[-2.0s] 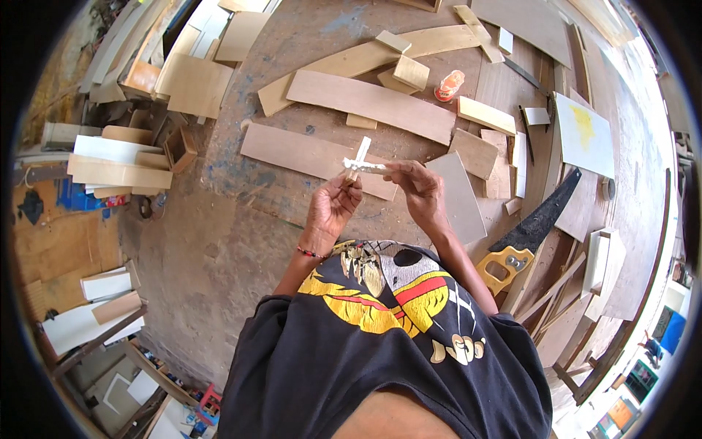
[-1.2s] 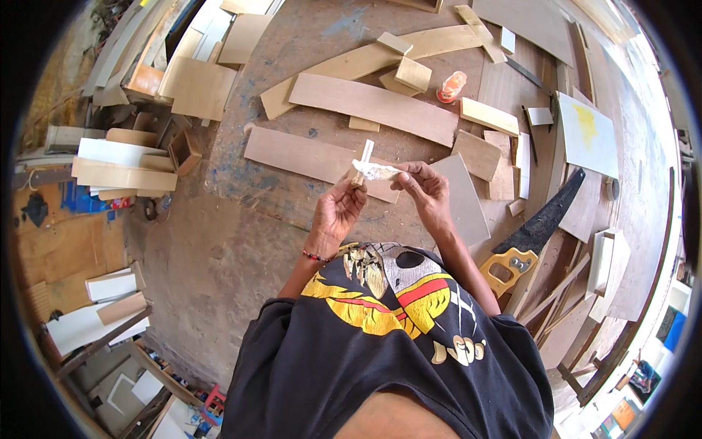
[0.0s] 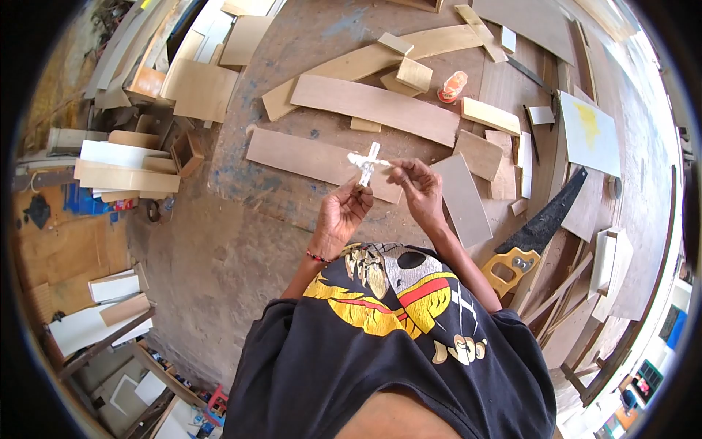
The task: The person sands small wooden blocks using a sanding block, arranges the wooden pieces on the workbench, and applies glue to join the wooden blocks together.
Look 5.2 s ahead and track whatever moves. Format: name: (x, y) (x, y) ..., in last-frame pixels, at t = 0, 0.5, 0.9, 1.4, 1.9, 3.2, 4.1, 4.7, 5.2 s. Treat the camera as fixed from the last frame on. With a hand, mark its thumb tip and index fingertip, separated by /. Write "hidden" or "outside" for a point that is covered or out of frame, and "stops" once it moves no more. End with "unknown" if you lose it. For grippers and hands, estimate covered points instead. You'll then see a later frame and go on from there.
glue-coated spreader stick: (374, 161) (380, 148) (368, 175) (391, 135) (363, 188) (385, 150) (413, 68) (404, 125) (379, 144)
small square wooden block: (370, 164) (368, 169) (366, 160) (369, 165) (363, 162) (329, 164) stops
small square wooden block: (415, 74) (415, 74) (415, 74) (415, 74) (415, 74) (415, 74) (411, 65) (370, 139) (363, 165)
left hand: (348, 182)/(364, 177) (350, 183)/(367, 174) (345, 180)/(355, 180) (350, 182)/(366, 173) (344, 180)/(352, 178) (333, 176)/(317, 149) (401, 72)/(396, 66) (364, 154)/(355, 147) (358, 177)/(354, 161)
right hand: (393, 170)/(389, 164) (398, 157)/(394, 151) (388, 180)/(383, 173) (408, 146)/(404, 140) (383, 185)/(377, 178) (398, 158)/(392, 153) (423, 80)/(422, 75) (420, 137)/(416, 130) (398, 160)/(397, 152)

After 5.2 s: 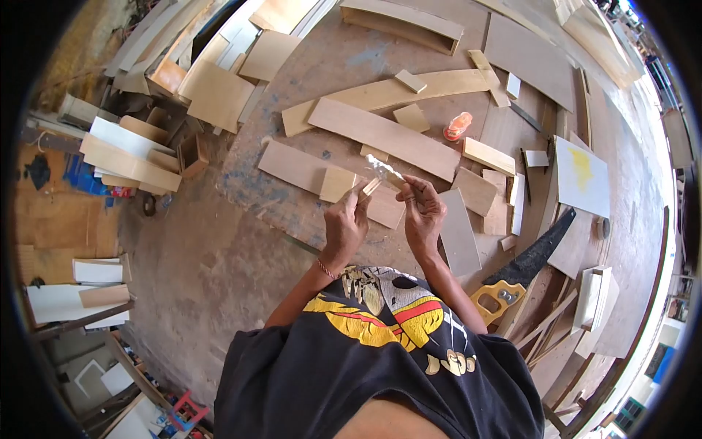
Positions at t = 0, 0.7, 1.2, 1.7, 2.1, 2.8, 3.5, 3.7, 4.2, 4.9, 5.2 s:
glue-coated spreader stick: (388, 170) (390, 169) (407, 160) (392, 169) (399, 166) (382, 176) (391, 172) (408, 160) (384, 179) (401, 162) (406, 160)
right hand: (403, 186)/(403, 179) (408, 186)/(406, 179) (423, 181)/(422, 172) (405, 188)/(403, 179) (414, 182)/(415, 174) (399, 191)/(398, 184) (411, 187)/(411, 178) (421, 179)/(421, 169) (399, 190)/(396, 184) (414, 181)/(416, 172) (416, 181)/(421, 171)

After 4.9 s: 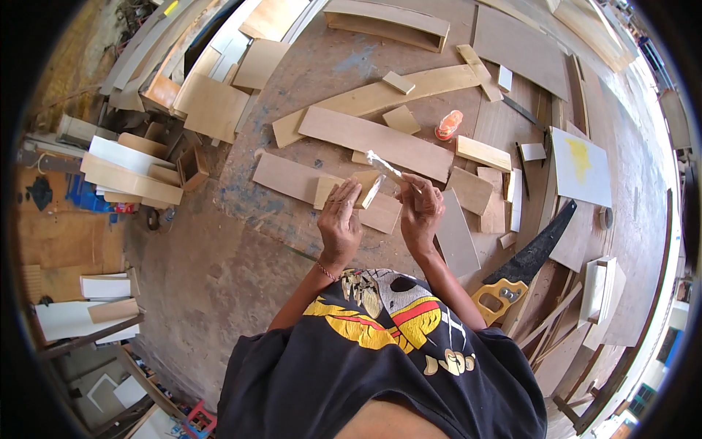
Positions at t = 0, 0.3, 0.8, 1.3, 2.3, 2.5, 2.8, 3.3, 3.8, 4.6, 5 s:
glue-coated spreader stick: (388, 168) (394, 166) (362, 197) (364, 191) (377, 180) (384, 170) (375, 182) (387, 170) (368, 184) (382, 178) (382, 170)
right hand: (403, 187)/(404, 177) (405, 186)/(409, 177) (383, 208)/(380, 200) (383, 205)/(380, 197) (393, 196)/(392, 189) (395, 185)/(396, 180) (385, 196)/(384, 190) (398, 185)/(395, 181) (381, 197)/(378, 193) (392, 194)/(391, 185) (396, 189)/(396, 178)

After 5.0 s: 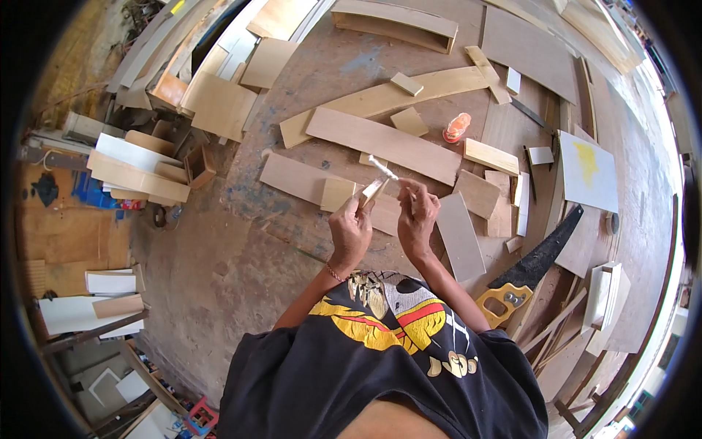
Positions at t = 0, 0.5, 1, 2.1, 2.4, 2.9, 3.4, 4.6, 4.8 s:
small square wooden block: (373, 191) (371, 195) (374, 195) (370, 192) (373, 188) (376, 189) (370, 190) (381, 210) (382, 211)
left hand: (370, 199)/(365, 191) (370, 202)/(366, 191) (366, 205)/(366, 188) (367, 200)/(364, 189) (367, 200)/(363, 191) (368, 202)/(365, 189) (367, 199)/(361, 191) (371, 217)/(371, 211) (372, 219)/(373, 215)

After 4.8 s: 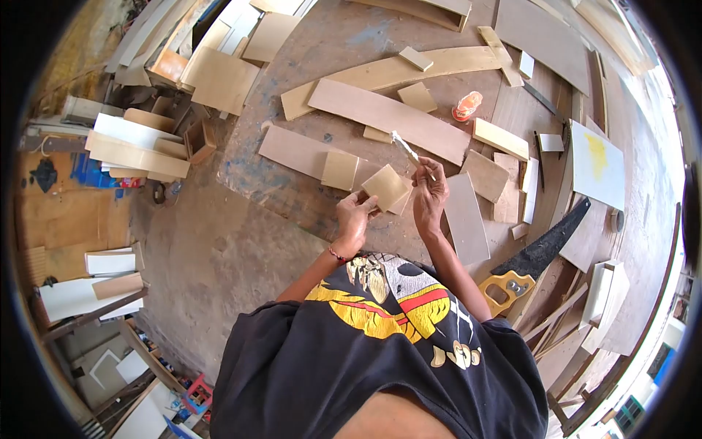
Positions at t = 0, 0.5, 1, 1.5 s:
glue-coated spreader stick: (407, 149) (409, 150) (437, 123) (451, 125)
left hand: (375, 196)/(376, 192) (396, 195)/(395, 208) (418, 109)/(407, 90) (418, 98)/(408, 83)
right hand: (419, 167)/(418, 161) (419, 164)/(417, 158) (446, 140)/(443, 134) (458, 141)/(454, 134)

